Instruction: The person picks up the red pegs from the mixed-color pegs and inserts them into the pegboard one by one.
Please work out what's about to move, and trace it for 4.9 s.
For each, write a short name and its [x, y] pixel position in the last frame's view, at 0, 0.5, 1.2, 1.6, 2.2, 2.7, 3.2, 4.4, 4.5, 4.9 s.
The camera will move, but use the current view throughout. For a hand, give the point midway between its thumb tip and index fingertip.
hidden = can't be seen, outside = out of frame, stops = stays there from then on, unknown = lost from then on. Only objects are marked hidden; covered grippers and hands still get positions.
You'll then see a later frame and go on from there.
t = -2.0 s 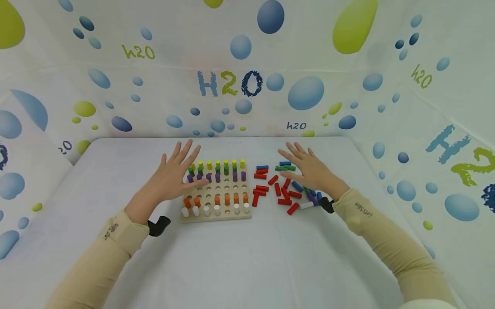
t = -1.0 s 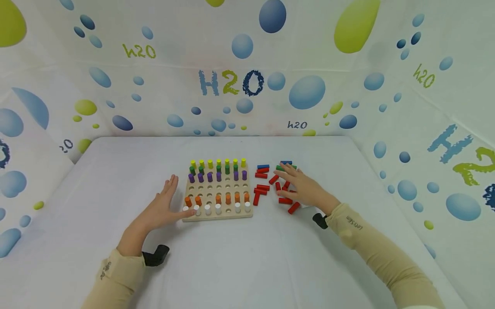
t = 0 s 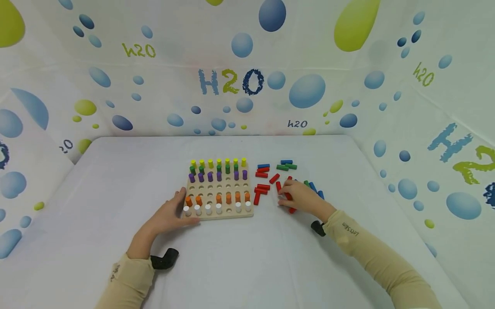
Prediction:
red wooden peg: [283, 200] [283, 201] [283, 201] [283, 201] [273, 188] [243, 179] [224, 177] [194, 184] stops
right hand: [272, 201] [274, 205] [273, 207] [273, 207] [263, 193] [235, 184] [215, 180] [185, 179] stops

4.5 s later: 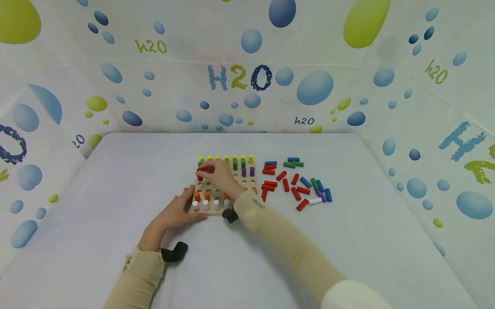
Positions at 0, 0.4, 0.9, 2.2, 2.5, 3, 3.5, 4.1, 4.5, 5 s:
right hand: [191, 172] [191, 175] [191, 178] [194, 177] [196, 177] [201, 177] [211, 176] [230, 174] [242, 175] [254, 176]

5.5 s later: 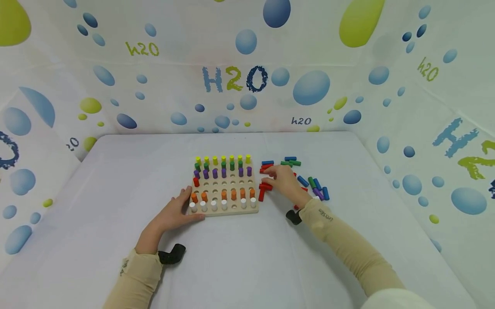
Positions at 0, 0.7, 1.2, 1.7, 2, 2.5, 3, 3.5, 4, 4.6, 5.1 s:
red wooden peg: [266, 184] [266, 184] [265, 182] [265, 183] [265, 183] [263, 183] [262, 182] [263, 179] [261, 176] [252, 170] [242, 172]
right hand: [257, 177] [258, 182] [260, 183] [259, 184] [258, 183] [255, 182] [255, 183] [256, 181] [253, 177] [245, 173] [233, 174]

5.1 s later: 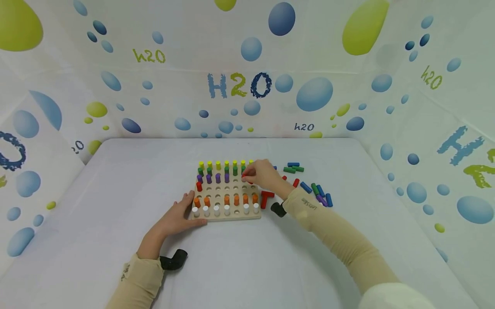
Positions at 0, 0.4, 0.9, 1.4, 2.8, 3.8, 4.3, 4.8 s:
red wooden peg: [245, 177] [233, 177] [219, 177] [210, 179] [209, 186] stops
right hand: [236, 179] [225, 179] [212, 179] [203, 180] [201, 183] [202, 183] [215, 180] [231, 176]

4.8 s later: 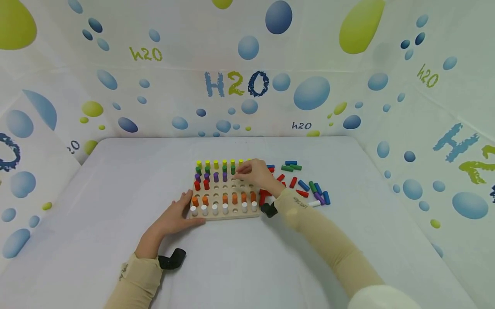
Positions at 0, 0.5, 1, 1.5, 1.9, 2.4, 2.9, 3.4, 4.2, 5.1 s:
red wooden peg: [266, 176] [266, 176] [266, 176] [266, 176] [265, 172] [264, 170] [264, 171] [265, 171] [252, 168] [230, 173]
right hand: [230, 175] [246, 172] [256, 171] [257, 173] [257, 175] [258, 177] [258, 176] [256, 168] [247, 163] [223, 169]

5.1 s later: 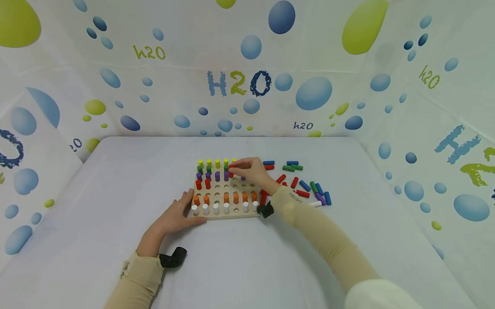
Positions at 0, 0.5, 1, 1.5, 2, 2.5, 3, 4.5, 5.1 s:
red wooden peg: [231, 172] [218, 177] [215, 182] stops
right hand: [225, 168] [211, 172] [208, 177] [210, 180] [210, 182] [214, 179] [229, 171] [259, 165] [258, 169]

